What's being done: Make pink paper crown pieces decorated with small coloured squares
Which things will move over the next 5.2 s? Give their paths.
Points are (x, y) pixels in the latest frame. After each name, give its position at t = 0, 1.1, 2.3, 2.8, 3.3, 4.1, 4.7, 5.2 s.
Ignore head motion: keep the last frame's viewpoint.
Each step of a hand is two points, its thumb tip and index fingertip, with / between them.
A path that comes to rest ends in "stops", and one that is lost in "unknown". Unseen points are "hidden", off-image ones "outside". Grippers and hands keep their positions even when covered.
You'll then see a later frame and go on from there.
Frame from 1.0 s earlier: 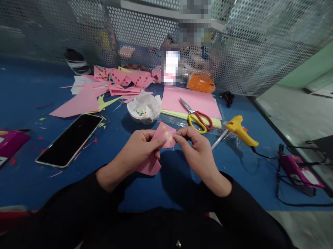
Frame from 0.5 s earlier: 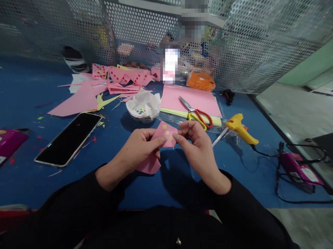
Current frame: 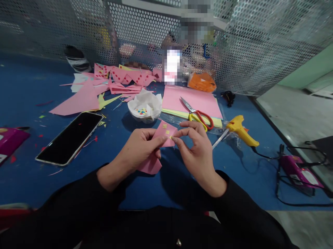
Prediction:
pink notched paper crown piece: (160, 143) (159, 143) (160, 144) (158, 143) (160, 142) (165, 136) (168, 139) (172, 144)
left hand: (171, 135)/(164, 148) (171, 134)/(165, 147) (174, 133)/(169, 144) (174, 142)/(170, 146) (172, 140)/(170, 143) (172, 136)/(166, 144) (171, 139)/(167, 147) (169, 143)/(165, 153)
right hand: (177, 136)/(175, 137) (178, 139)/(172, 138) (176, 137)/(178, 130) (175, 138)/(175, 131) (176, 135)/(176, 129) (175, 134)/(179, 125) (176, 132)/(182, 122) (177, 133)/(176, 119)

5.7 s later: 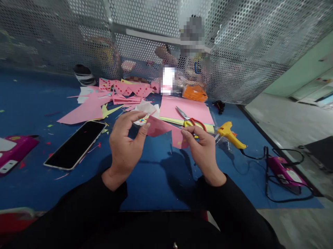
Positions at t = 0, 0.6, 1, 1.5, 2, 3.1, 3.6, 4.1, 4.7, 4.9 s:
pink notched paper crown piece: (168, 129) (166, 133) (170, 142) (169, 144) (169, 142) (159, 139) stops
yellow hot glue gun: (228, 133) (228, 133) (227, 132) (227, 133) (238, 124) (173, 163) (175, 163) stops
left hand: (149, 123)/(147, 114) (153, 126)/(152, 125) (158, 132)/(157, 134) (159, 135)/(158, 138) (155, 134)/(157, 139) (148, 137)/(153, 140) (148, 136)/(153, 136) stops
right hand: (183, 131)/(182, 135) (185, 132)/(182, 132) (234, 140)/(233, 137) (230, 140)/(231, 136) (222, 130)/(224, 127) (164, 163)/(166, 164) stops

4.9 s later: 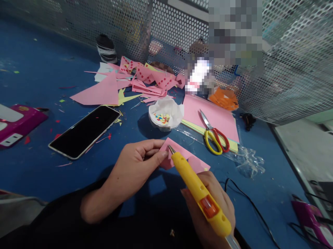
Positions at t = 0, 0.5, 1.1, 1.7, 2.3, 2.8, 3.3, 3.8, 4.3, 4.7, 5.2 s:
pink notched paper crown piece: (186, 156) (186, 156) (185, 155) (186, 155) (179, 156) (189, 162) (191, 165) (191, 169) (188, 169) stops
yellow hot glue gun: (201, 193) (201, 193) (201, 192) (200, 194) (215, 195) (243, 168) (255, 156) (257, 155) stops
left hand: (175, 149)/(177, 144) (174, 150)/(178, 143) (174, 149)/(178, 143) (173, 148)/(175, 145) (171, 150)/(175, 145) (176, 154)/(174, 146) (176, 155)/(176, 149) (175, 159)/(181, 157) (172, 160)/(180, 157) stops
right hand: (184, 186)/(187, 189) (184, 185)/(187, 188) (184, 185)/(188, 188) (183, 187)/(188, 189) (195, 188)/(193, 182) unknown

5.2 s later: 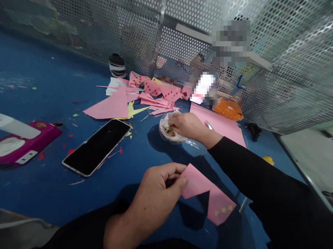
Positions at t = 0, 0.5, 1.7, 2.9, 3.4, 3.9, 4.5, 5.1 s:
pink notched paper crown piece: (209, 190) (209, 190) (206, 182) (205, 182) (200, 182) (196, 178) (199, 182) (200, 183)
small yellow paper square: hidden hidden (206, 132) (206, 176) (198, 179) (196, 180) (195, 178) (200, 177)
left hand: (190, 178)/(199, 173) (189, 179)/(200, 174) (190, 171)/(192, 166) (198, 179)/(190, 174) (200, 183)/(200, 181) (199, 182)/(197, 183) (194, 177)/(194, 180) (195, 181)/(196, 183)
right hand: (172, 125)/(173, 128) (173, 125)/(173, 128) (209, 132)/(206, 136) (209, 176)/(205, 178) (203, 179)/(200, 182) (201, 180)/(197, 185) (206, 176)/(202, 175) (205, 176)/(204, 182)

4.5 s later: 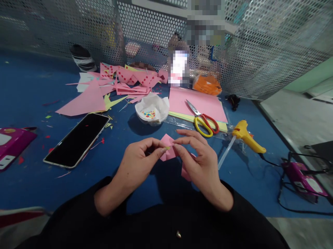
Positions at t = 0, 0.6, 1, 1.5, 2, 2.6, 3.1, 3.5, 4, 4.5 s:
pink notched paper crown piece: (172, 151) (173, 152) (175, 154) (169, 155) (168, 156) (168, 156) (172, 153) (169, 157) stops
left hand: (167, 148)/(168, 150) (168, 151)/(170, 153) (168, 148)/(162, 147) (173, 148)/(169, 154) (170, 148)/(169, 153) (170, 148)/(169, 154) (167, 142)/(167, 148) (169, 145)/(165, 153) stops

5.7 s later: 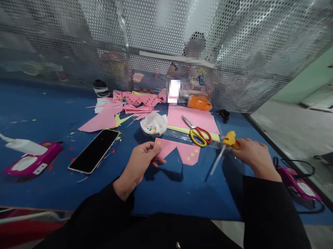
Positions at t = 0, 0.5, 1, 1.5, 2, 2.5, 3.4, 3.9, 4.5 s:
pink notched paper crown piece: (177, 147) (177, 147) (173, 143) stops
yellow hot glue gun: (231, 141) (258, 133) (184, 171) stops
right hand: (235, 147)/(234, 149) (237, 137)/(233, 134) (178, 169)/(177, 167) (177, 169)/(178, 169) (178, 169)/(179, 171) stops

